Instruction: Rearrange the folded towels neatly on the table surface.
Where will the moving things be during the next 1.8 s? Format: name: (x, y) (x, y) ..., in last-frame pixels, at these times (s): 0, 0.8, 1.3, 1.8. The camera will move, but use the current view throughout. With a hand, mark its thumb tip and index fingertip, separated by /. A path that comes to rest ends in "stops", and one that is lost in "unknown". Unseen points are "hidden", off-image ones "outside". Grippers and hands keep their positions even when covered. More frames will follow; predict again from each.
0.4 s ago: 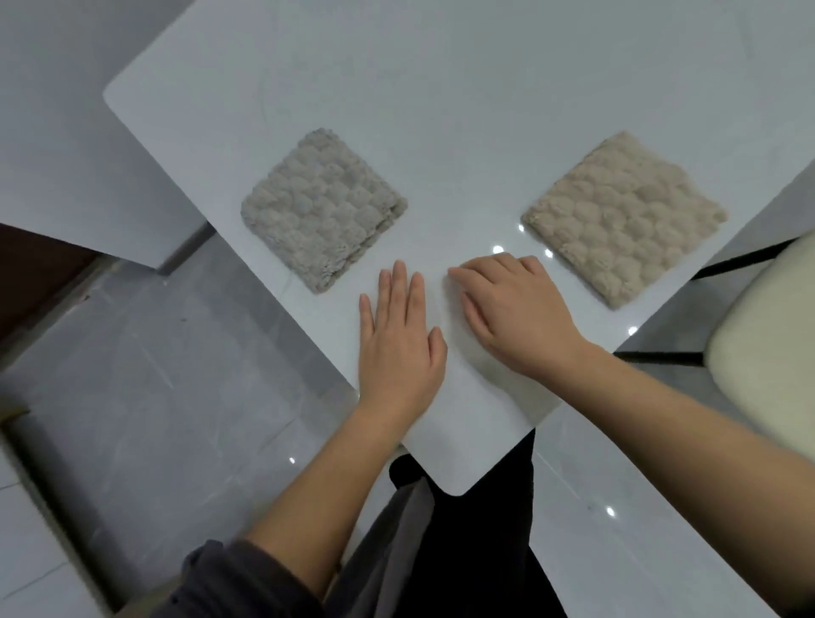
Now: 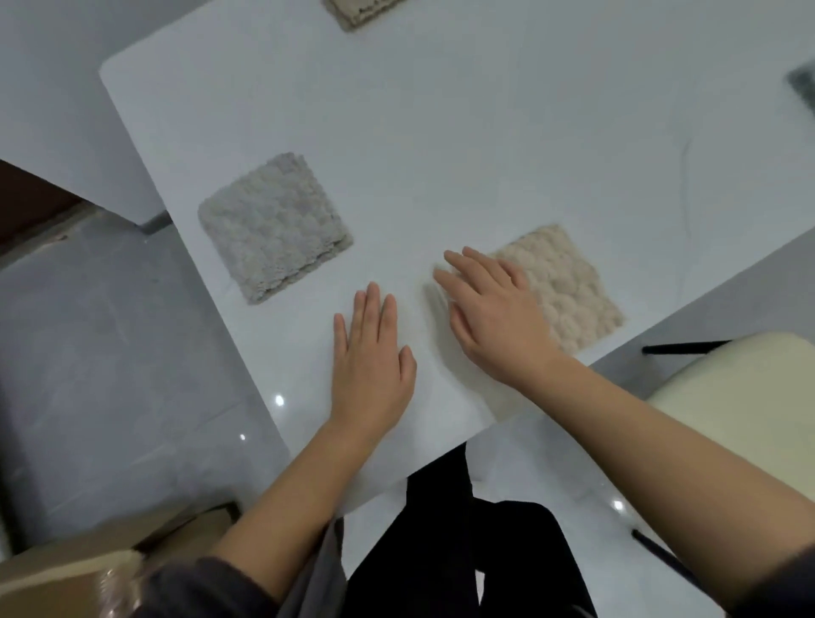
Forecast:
left hand: (399, 346)/(384, 297) (482, 346)/(447, 303) (502, 335)/(467, 296) (445, 309)/(378, 263)
right hand: (456, 302)/(445, 279) (517, 301)/(490, 261) (525, 289)/(503, 250) (455, 264)/(427, 222)

